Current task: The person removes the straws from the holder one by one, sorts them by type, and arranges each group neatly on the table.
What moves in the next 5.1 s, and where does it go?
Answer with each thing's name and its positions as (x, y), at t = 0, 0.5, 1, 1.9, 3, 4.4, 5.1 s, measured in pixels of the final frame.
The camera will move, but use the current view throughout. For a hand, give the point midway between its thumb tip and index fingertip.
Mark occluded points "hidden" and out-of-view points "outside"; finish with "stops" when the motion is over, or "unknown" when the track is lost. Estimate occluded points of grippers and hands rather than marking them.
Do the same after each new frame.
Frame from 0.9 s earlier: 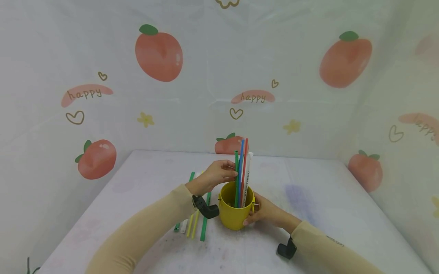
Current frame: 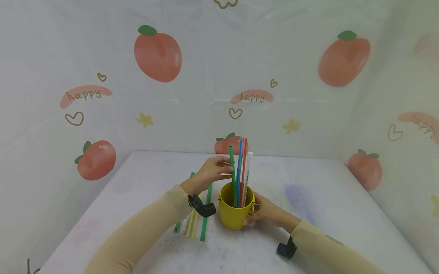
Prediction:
green wrapped straw: (234, 177) (231, 175) (226, 171) (212, 162) (191, 174) (178, 198) (179, 201)
left hand: (231, 167) (227, 162) (220, 156) (201, 142) (186, 155) (179, 181) (180, 185)

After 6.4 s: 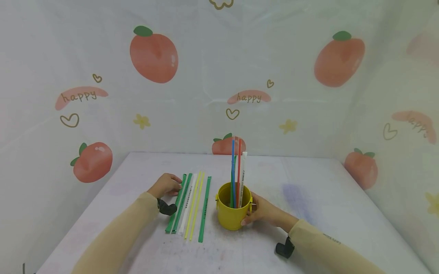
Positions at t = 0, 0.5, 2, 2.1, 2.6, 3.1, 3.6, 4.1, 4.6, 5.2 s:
green wrapped straw: (177, 202) (177, 202) (177, 202) (177, 202) (184, 179) stops
left hand: (178, 187) (178, 188) (178, 187) (177, 186) (182, 178) (201, 167) (215, 165) (224, 168) (229, 170) (232, 172)

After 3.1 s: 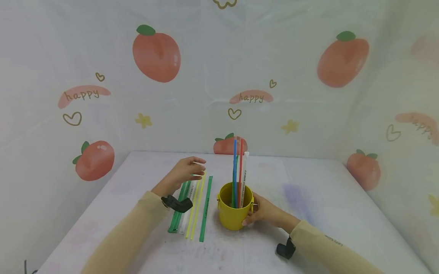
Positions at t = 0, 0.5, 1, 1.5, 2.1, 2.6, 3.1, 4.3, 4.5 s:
green wrapped straw: (234, 184) (234, 184) (234, 184) (234, 184) (234, 184) (234, 184) (232, 183) (230, 177) (229, 172)
left hand: (202, 167) (217, 165) (226, 168) (231, 170) (233, 172) (234, 173) (232, 173) (228, 162) (226, 156)

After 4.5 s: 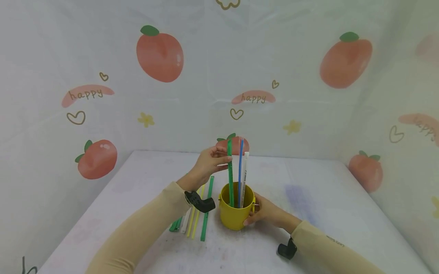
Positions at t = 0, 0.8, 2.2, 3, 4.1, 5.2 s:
green wrapped straw: (230, 172) (212, 157) (178, 182) (172, 193) (170, 204) (173, 203)
left hand: (228, 156) (205, 134) (178, 159) (176, 173) (174, 185) (175, 186)

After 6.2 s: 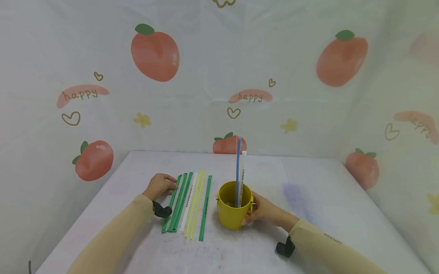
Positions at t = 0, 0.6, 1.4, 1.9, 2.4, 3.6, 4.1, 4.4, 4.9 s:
green wrapped straw: (171, 202) (172, 202) (171, 202) (171, 202) (178, 181) stops
left hand: (173, 186) (173, 185) (173, 185) (173, 185) (173, 182) (202, 164) (215, 164) (222, 164) (231, 167)

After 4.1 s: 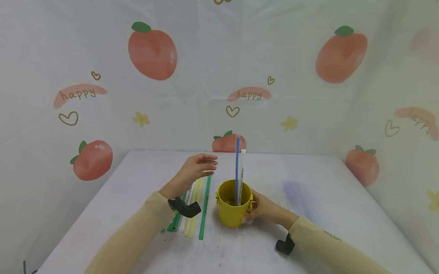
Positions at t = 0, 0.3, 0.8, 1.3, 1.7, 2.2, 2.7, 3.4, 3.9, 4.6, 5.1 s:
blue straw: (237, 172) (237, 172) (237, 172) (237, 172) (237, 172) (237, 172) (235, 171) (231, 169) (227, 168) (220, 163) (210, 157)
left hand: (213, 163) (221, 163) (230, 166) (235, 168) (235, 169) (235, 170) (233, 168) (229, 165) (225, 165) (216, 157) (205, 145)

